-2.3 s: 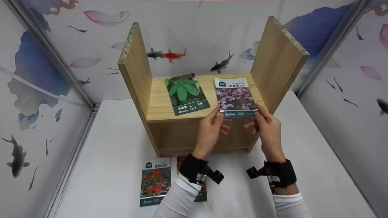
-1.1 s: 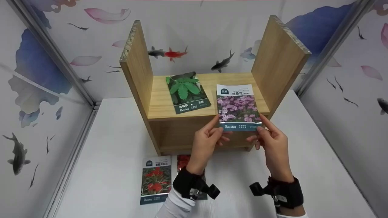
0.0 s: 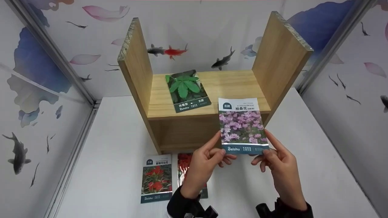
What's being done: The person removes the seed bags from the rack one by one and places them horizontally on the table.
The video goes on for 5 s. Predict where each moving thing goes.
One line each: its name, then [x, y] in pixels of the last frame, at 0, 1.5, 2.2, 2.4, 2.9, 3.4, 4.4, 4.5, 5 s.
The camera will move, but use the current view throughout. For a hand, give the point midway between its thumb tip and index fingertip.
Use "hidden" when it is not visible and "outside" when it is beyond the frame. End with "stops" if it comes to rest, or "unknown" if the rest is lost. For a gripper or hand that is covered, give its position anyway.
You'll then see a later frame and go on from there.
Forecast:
pink flower seed packet: [242, 125] [244, 145] [238, 152] [236, 154] [233, 160] [230, 166] [227, 171] stops
left hand: [225, 140] [229, 161] [224, 166] [223, 169] [221, 173] [219, 178] [218, 183] stops
right hand: [267, 139] [269, 159] [260, 166] [257, 168] [252, 174] [248, 180] [244, 184] stops

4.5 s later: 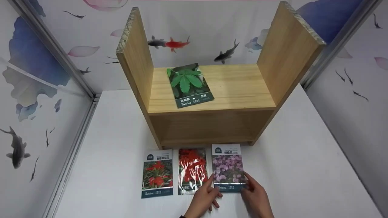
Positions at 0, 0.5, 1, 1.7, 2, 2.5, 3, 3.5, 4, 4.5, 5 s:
left hand: [219, 180] [219, 180] [219, 180] [220, 181] [220, 181] [218, 177] [209, 168] [199, 160] [189, 153] [185, 144] [178, 134]
right hand: [246, 180] [245, 179] [243, 179] [243, 181] [243, 180] [245, 179] [256, 171] [257, 159] [254, 149] [249, 138] [249, 123]

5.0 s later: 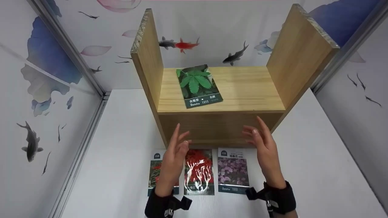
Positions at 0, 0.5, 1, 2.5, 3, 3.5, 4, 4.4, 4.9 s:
green leaf seed packet: [199, 86] [199, 86] [199, 86] [199, 86] [200, 88] [200, 92] [201, 93] [201, 97] [201, 105]
left hand: [186, 134] [186, 122] [185, 115] [189, 99] [189, 101] [188, 104] [187, 106] [187, 111] [188, 120]
right hand: [257, 125] [246, 114] [237, 110] [223, 100] [224, 102] [224, 106] [226, 108] [226, 112] [224, 120]

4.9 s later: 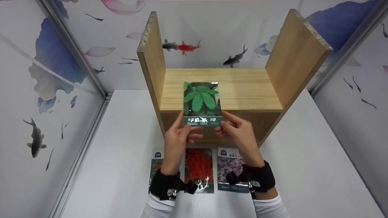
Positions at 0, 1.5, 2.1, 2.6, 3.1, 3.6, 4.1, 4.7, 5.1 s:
green leaf seed packet: [202, 104] [220, 135] [226, 144] [229, 149] [229, 153] [233, 162] [248, 166] [263, 170] [266, 171]
left hand: [189, 117] [204, 150] [211, 158] [216, 163] [216, 166] [222, 173] [237, 177] [253, 181] [258, 181]
right hand: [224, 118] [244, 151] [249, 159] [248, 164] [246, 168] [252, 175] [265, 180] [279, 187] [281, 188]

